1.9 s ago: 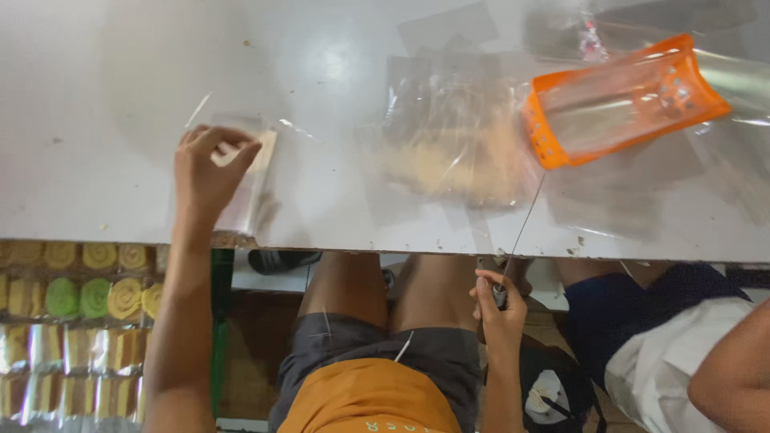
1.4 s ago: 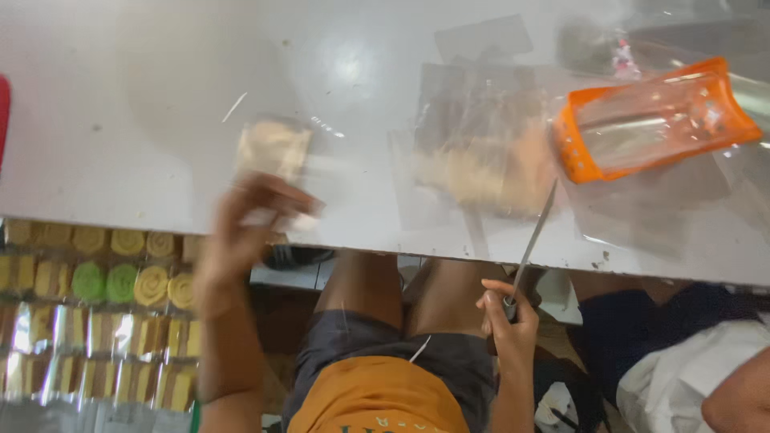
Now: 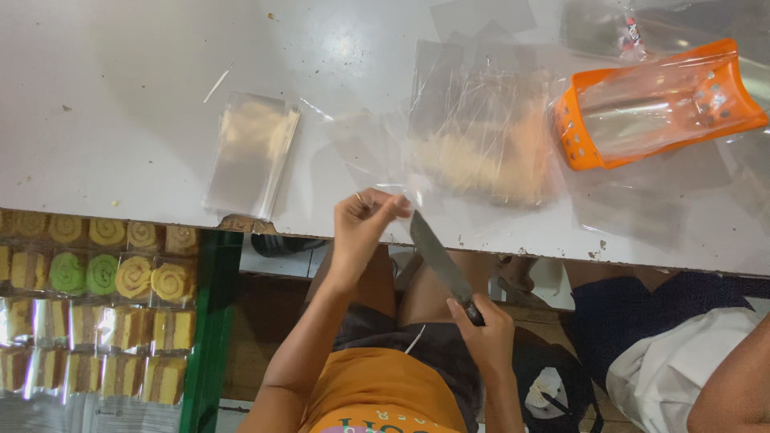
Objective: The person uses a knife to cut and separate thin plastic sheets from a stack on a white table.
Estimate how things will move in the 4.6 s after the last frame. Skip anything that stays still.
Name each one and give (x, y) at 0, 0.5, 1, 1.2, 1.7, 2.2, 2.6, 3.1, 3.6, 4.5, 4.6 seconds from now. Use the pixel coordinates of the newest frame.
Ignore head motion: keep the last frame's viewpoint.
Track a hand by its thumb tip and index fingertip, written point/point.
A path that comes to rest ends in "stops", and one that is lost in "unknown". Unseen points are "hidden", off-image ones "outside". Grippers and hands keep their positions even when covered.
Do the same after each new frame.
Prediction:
knife with black handle: (444, 267) (448, 241) (436, 248) (439, 263) (481, 247) (509, 217) (423, 287) (429, 272) (450, 239) (591, 221) (577, 227)
clear plastic sheet: (375, 168) (424, 251) (428, 271) (420, 273) (413, 226) (433, 242) (380, 190) (390, 194) (432, 253) (375, 265) (374, 259)
left hand: (401, 200)/(405, 206) (450, 270)/(455, 273) (442, 270)/(420, 292) (440, 283)/(419, 303) (422, 259)/(389, 197) (436, 291)/(439, 287) (399, 199)/(406, 210) (398, 202)/(408, 202) (450, 259)/(449, 256) (366, 264)/(349, 303) (400, 279)/(422, 268)
right hand: (452, 303)/(473, 324) (460, 284)/(478, 301) (466, 282)/(480, 287) (481, 278)/(495, 293) (435, 304)/(441, 260) (464, 263)/(466, 237) (439, 322)/(439, 310) (448, 307)/(469, 325) (464, 276)/(481, 266) (579, 261)/(590, 284) (517, 270)/(524, 274)

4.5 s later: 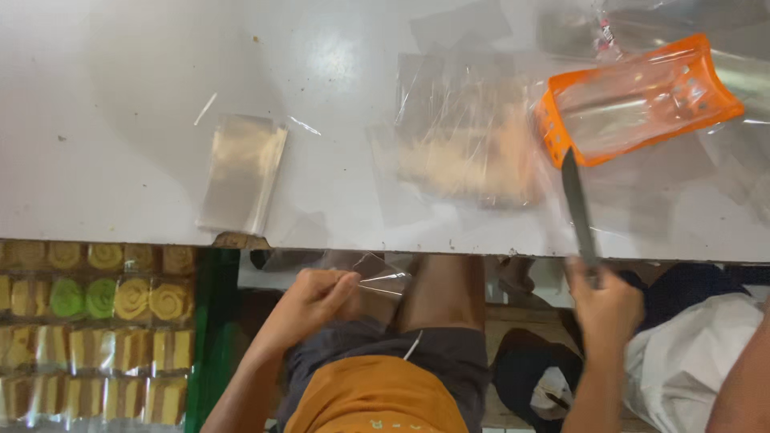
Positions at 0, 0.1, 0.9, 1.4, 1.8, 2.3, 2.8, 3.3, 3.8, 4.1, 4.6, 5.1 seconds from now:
knife with black handle: (580, 219) (567, 226) (465, 280) (454, 266) (434, 273) (567, 246) (517, 266) (465, 244) (439, 268) (419, 283) (421, 273) (438, 249)
clear plastic sheet: (367, 274) (365, 269) (380, 233) (413, 277) (413, 284) (349, 231) (470, 131) hidden hidden hidden hidden hidden
clear plastic sheet: hidden hidden hidden hidden hidden hidden hidden (242, 174) (325, 156) (348, 169) (338, 167) (400, 228)
left hand: (358, 275)/(343, 314) (392, 287)/(412, 275) (376, 227)/(379, 237) (410, 278)/(415, 281) (425, 289)/(431, 284) (338, 221)/(355, 216) (446, 108)/(416, 56) (232, 172)/(231, 174) (339, 195)/(320, 176) (370, 184)/(339, 151) (371, 183)/(342, 155) (419, 246)/(407, 225)
right hand: (571, 259)/(584, 281) (510, 271)/(518, 275) (477, 309)/(487, 310) (476, 295)/(495, 308) (463, 296)/(478, 296) (559, 280)/(562, 297) (499, 306)/(509, 306) (459, 281)/(460, 284) (439, 300)/(458, 320) (429, 318)/(438, 330) (439, 311)/(449, 320) (453, 292)/(457, 301)

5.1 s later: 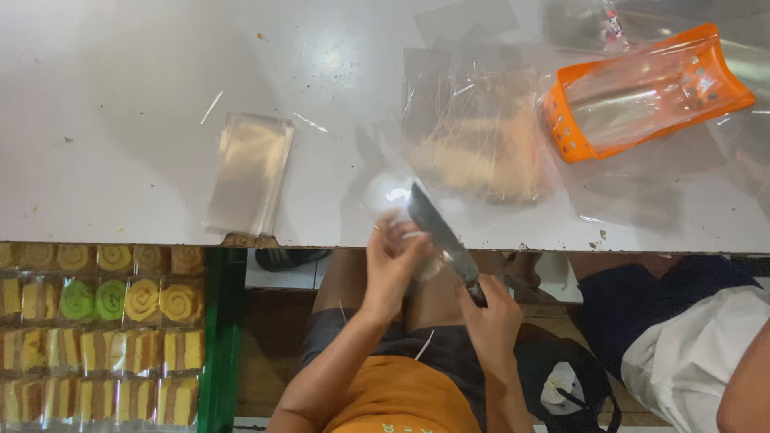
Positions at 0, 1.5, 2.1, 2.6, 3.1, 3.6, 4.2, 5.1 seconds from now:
knife with black handle: (446, 243) (465, 236) (508, 213) (429, 267) (429, 270) (430, 271) (438, 253) (438, 250)
clear plastic sheet: (409, 223) (428, 229) (433, 285) (370, 169) (351, 166) (347, 165) (365, 180) (420, 260)
left hand: (428, 240)/(416, 219) (425, 268)/(412, 200) (433, 298)/(442, 295) (377, 174)/(380, 183) (362, 172)/(366, 178) (358, 173)/(362, 179) (380, 193)/(388, 189) (425, 257)/(414, 287)
right hand: (462, 286)/(466, 295) (429, 266)/(441, 239) (462, 265)/(458, 259) (440, 302)/(457, 321) (449, 304)/(473, 316) (452, 304)/(475, 317) (461, 291)/(489, 308) (479, 274)/(491, 272)

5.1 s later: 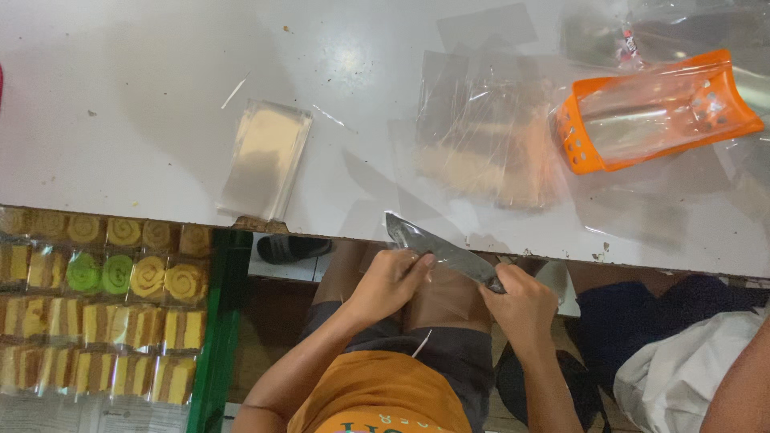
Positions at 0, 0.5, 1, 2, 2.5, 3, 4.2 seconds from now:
knife with black handle: (444, 253) (469, 232) (456, 268) (424, 257) (434, 255) (445, 269) (527, 222)
clear plastic sheet: (427, 259) (375, 250) (385, 257) (405, 258) (406, 253) (375, 254) (369, 292)
left hand: (432, 256)/(419, 284) (380, 229)/(363, 185) (390, 240)/(379, 186) (381, 233)/(379, 199) (386, 235)/(385, 207) (360, 224)/(355, 196) (379, 297)/(402, 281)
right hand: (483, 279)/(494, 278) (468, 273)/(486, 258) (484, 291)/(505, 303) (448, 283)/(475, 298) (467, 288)/(471, 284) (478, 292)/(495, 307) (543, 256)/(569, 269)

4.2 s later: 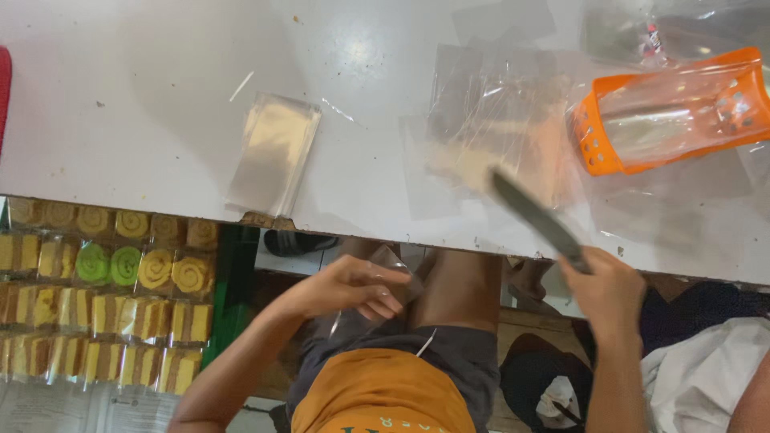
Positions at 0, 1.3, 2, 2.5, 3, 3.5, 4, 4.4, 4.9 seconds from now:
knife with black handle: (539, 220) (561, 197) (487, 252) (446, 295) (452, 271) (458, 247) (455, 270) (547, 233) (506, 216)
clear plastic sheet: hidden (248, 147) (424, 197) (386, 147) (408, 160) (440, 255) (435, 282) (384, 228) (446, 304)
left hand: (385, 294)/(409, 278) (212, 140)/(212, 137) (432, 220)/(434, 199) (416, 178)/(385, 133) (422, 200)/(397, 152) (452, 252)/(461, 242) (450, 279)/(412, 295) (381, 239)/(371, 183) (440, 313)/(453, 300)
right hand: (554, 256)/(581, 269) (551, 233)/(553, 255) (467, 286)/(456, 300) (451, 331)/(457, 343) (458, 310)/(471, 332) (455, 295)/(470, 308) (485, 298)/(503, 309) (517, 278)/(512, 282) (469, 273)/(459, 267)

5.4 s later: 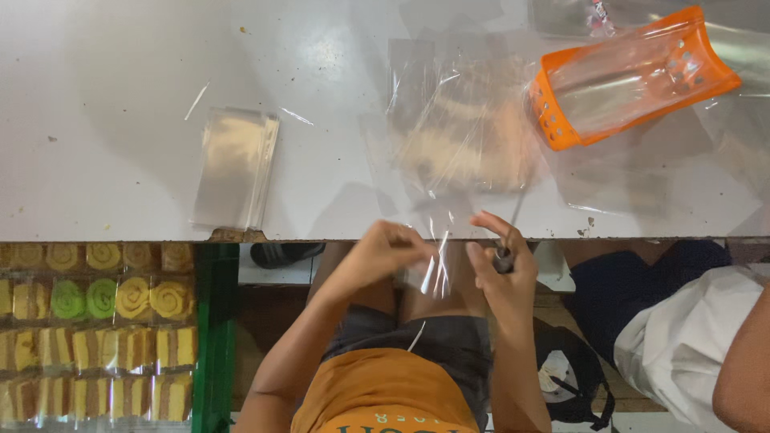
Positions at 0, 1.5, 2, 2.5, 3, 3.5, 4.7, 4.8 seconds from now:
knife with black handle: (505, 238) (450, 222) (436, 231) (471, 230) (451, 260) (447, 246) (433, 266) (427, 265)
clear plastic sheet: (438, 247) (429, 242) (425, 239) (364, 250) (369, 242) (406, 289) (409, 281) (411, 283)
left hand: (434, 255)/(433, 258) (445, 253)/(450, 248) (420, 232)/(413, 240) (352, 213)/(372, 233) (362, 214)/(375, 230) (417, 264)/(413, 277) (421, 294)/(433, 264) (419, 297)/(430, 295)
right hand: (475, 240)/(481, 216) (468, 267)/(470, 257) (462, 275)/(471, 265) (481, 271)/(485, 259) (477, 288)/(484, 286) (475, 279)/(489, 269) (469, 287)/(481, 272) (466, 283)/(479, 267)

